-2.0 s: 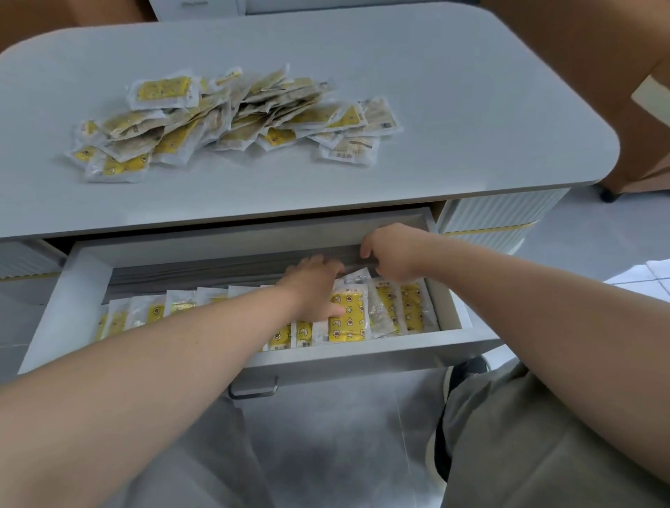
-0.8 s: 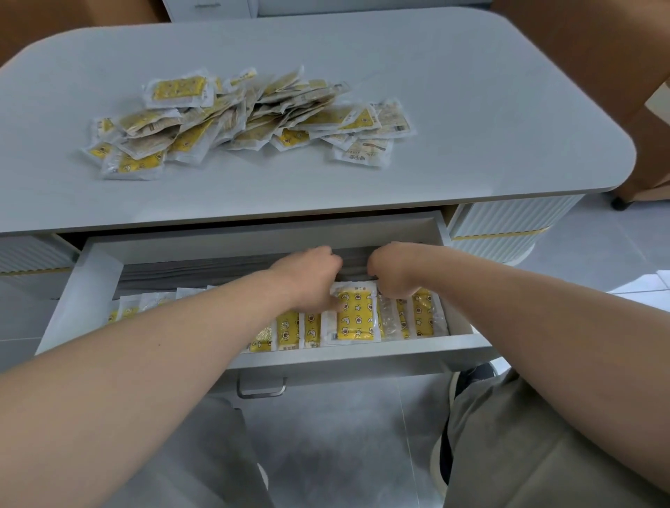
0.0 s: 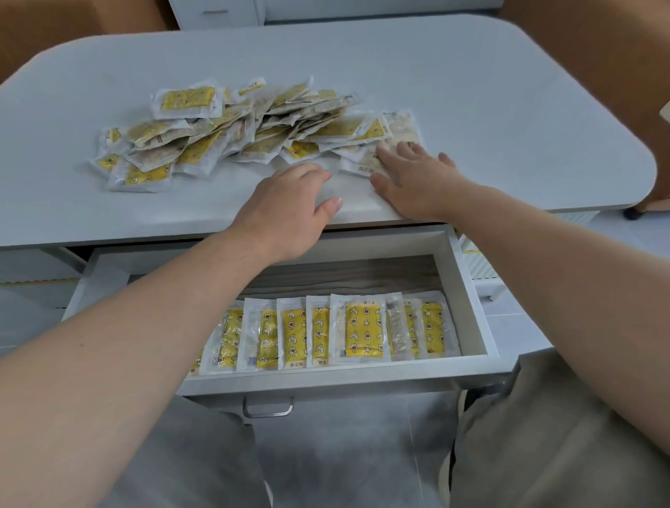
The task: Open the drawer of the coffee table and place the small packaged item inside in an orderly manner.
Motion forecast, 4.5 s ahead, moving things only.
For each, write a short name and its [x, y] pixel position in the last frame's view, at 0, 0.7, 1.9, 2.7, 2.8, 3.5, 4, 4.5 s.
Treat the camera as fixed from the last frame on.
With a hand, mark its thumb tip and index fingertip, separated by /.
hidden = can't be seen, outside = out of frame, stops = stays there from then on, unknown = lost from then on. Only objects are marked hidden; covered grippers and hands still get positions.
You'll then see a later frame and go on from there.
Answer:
yellow sachet in clear wrapper: [364, 161] [348, 230] [347, 277] [409, 318] [420, 317] [431, 331] [428, 324] [428, 324]
yellow sachet in clear wrapper: [401, 132] [378, 207] [392, 337] [382, 327] stops
left hand: [336, 196]/[327, 166] [334, 241]/[345, 190] [339, 280]/[342, 255] [367, 316]/[355, 275] [359, 305]/[349, 265] [342, 259]/[341, 235] [285, 182]/[276, 163] [284, 157]/[249, 102]
right hand: [372, 175]/[379, 150] [403, 232]/[378, 198] [374, 330]/[373, 290] [391, 299]/[385, 287] [405, 297]/[401, 288] [426, 326]/[403, 278] [354, 197]/[348, 197] [333, 148]/[313, 82]

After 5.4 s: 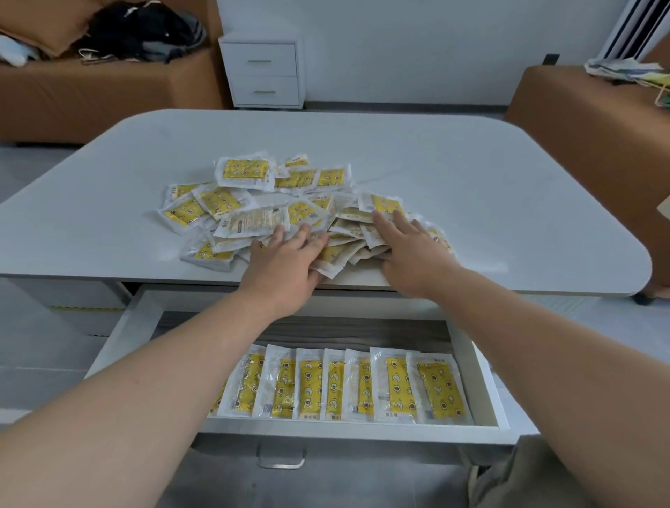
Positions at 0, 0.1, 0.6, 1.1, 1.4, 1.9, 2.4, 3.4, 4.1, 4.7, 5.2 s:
yellow sachet in clear wrapper: hidden hidden [336, 254] [332, 217] [342, 195] [362, 232] [331, 279] [153, 377] [141, 385] [137, 381] [137, 381]
yellow sachet in clear wrapper: hidden hidden hidden [401, 224] [408, 231] [409, 249] [380, 273] [214, 362] [178, 368] [157, 383] [155, 384]
left hand: [320, 267]/[325, 228] [323, 269]/[320, 217] [324, 267]/[325, 251] [303, 197]/[295, 213] [309, 189]/[315, 193] [343, 223]/[344, 229] [333, 281]/[330, 260] [135, 355]/[146, 335] [130, 385]/[149, 340] [120, 347]/[129, 325] [150, 292]/[154, 287]
right hand: [389, 262]/[375, 210] [377, 255]/[379, 203] [403, 227]/[397, 231] [421, 209]/[419, 210] [410, 239]/[404, 228] [406, 247]/[401, 229] [346, 277]/[362, 244] [222, 357]/[232, 338] [191, 365]/[206, 347] [187, 374]/[205, 335] [177, 341]/[198, 326]

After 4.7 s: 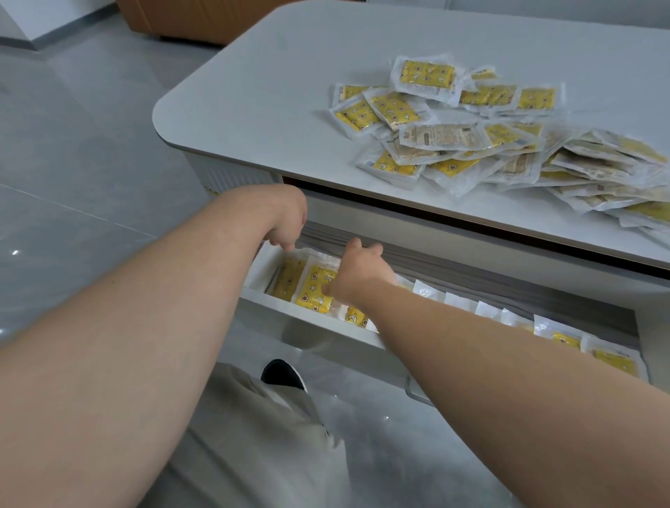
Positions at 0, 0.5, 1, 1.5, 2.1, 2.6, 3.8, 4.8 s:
yellow sachet in clear wrapper: hidden hidden hidden [420, 155] [430, 114] [478, 249] [355, 295] [354, 298]
yellow sachet in clear wrapper: [444, 137] [444, 137] [444, 137] [433, 137] [488, 90] [542, 214] [413, 303] [392, 299]
left hand: [290, 245]/[293, 226] [334, 195]/[335, 191] [413, 159]/[403, 143] [391, 154]/[411, 125] [448, 112]/[409, 90] [463, 246]/[474, 221] [355, 300]/[339, 289] [340, 284]/[315, 280]
right hand: [335, 286]/[353, 254] [342, 253]/[360, 243] [478, 176]/[480, 151] [447, 154]/[442, 162] [553, 74]/[536, 96] [522, 239]/[520, 215] [410, 294]/[426, 289] [390, 291]/[404, 280]

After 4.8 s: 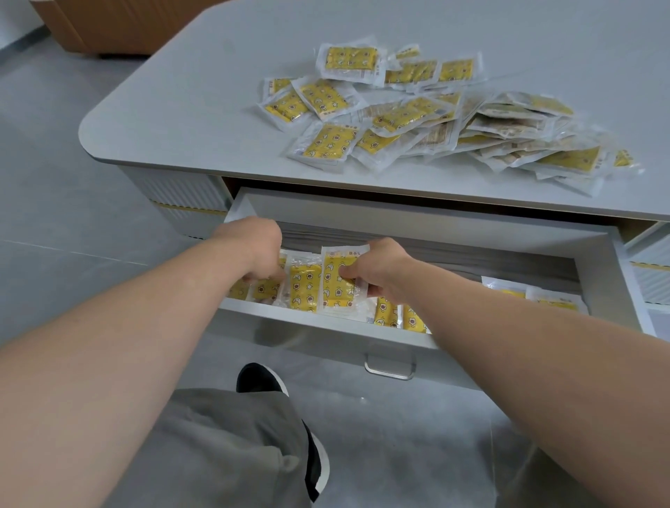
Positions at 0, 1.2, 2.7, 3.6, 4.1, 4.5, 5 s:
yellow sachet in clear wrapper: [304, 286] [319, 277] stops
yellow sachet in clear wrapper: [340, 281] [368, 271] stops
yellow sachet in clear wrapper: hidden hidden [355, 87] [433, 101] [412, 151] [423, 188] [360, 261]
yellow sachet in clear wrapper: [379, 146] hidden [406, 150] [504, 123] [496, 144] [496, 149] [476, 191]
left hand: [290, 274]/[265, 274] [397, 138]/[395, 127] [337, 83]/[330, 71] [395, 82]/[414, 97] [414, 159]/[414, 128] [423, 187]/[425, 172] [362, 254]/[358, 239]
right hand: [340, 274]/[354, 261] [457, 153]/[446, 142] [417, 166]/[433, 159] [526, 127]/[528, 111] [497, 165]/[496, 140] [487, 164]/[499, 137] [475, 193]/[487, 173]

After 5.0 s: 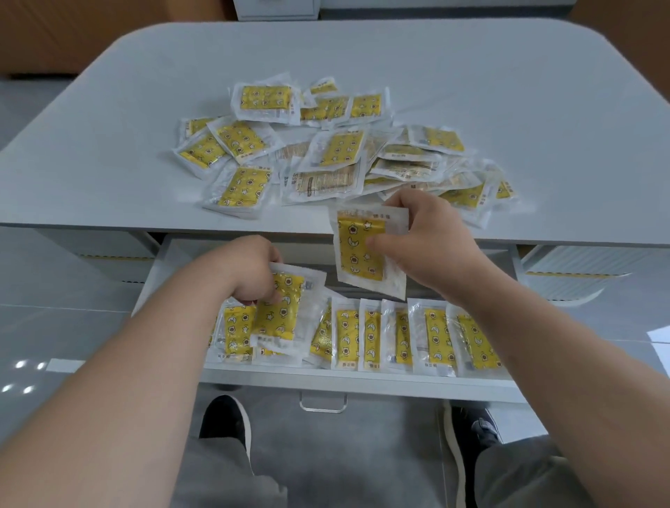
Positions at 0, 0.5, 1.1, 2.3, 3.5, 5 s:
yellow sachet in clear wrapper: [283, 307] [307, 326] [310, 330] [275, 329] stops
yellow sachet in clear wrapper: [364, 248] [364, 283] [366, 297] [333, 337] stops
yellow sachet in clear wrapper: [322, 181] [322, 181] [322, 181] [322, 181] [325, 179] [352, 191]
left hand: [284, 300]/[279, 285] [310, 317]/[310, 301] [314, 331]/[333, 289] [271, 288]/[276, 263] [353, 228]/[333, 179] [333, 196]/[337, 188]
right hand: [371, 243]/[378, 225] [372, 271]/[363, 246] [372, 287]/[364, 261] [342, 327]/[354, 299] [417, 200]/[419, 176] [442, 159]/[424, 154]

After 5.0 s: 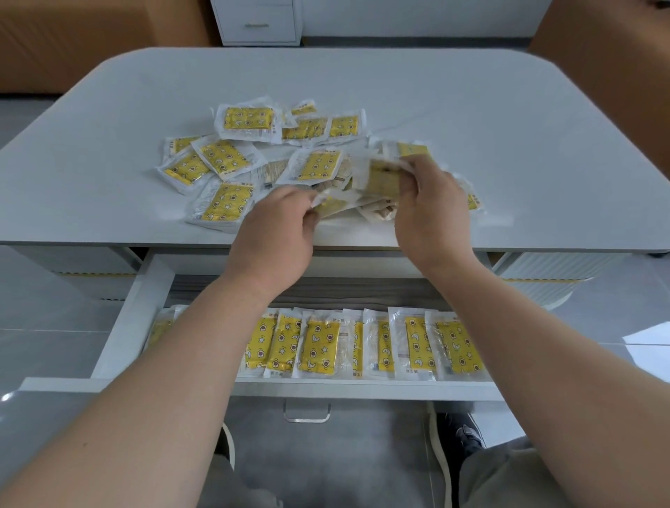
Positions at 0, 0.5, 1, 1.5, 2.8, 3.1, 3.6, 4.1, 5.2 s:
yellow sachet in clear wrapper: [331, 204] [296, 209] [295, 223] [296, 230] [332, 245] [356, 275] [400, 350] [394, 339] [394, 339]
yellow sachet in clear wrapper: [381, 179] [393, 180] [383, 207] [372, 233] [362, 345] stops
yellow sachet in clear wrapper: hidden hidden hidden hidden hidden [298, 203] [298, 203] [298, 203] [321, 224]
yellow sachet in clear wrapper: hidden hidden hidden [378, 178] [378, 178] [378, 178] [378, 178] [378, 178] [374, 211]
left hand: [312, 209]/[316, 202] [290, 196]/[291, 202] [292, 211]/[291, 210] [304, 228]/[295, 216] [331, 237]/[328, 229] [356, 275]/[346, 258] [359, 243]/[347, 252] [332, 232]/[325, 236] [297, 246]/[307, 229]
right hand: [411, 174]/[395, 169] [428, 162]/[417, 164] [390, 192]/[394, 183] [382, 221]/[381, 210] [365, 328]/[372, 301] [391, 294]/[364, 274] [399, 349]/[420, 350] [384, 305]/[404, 308] [378, 235]/[372, 195]

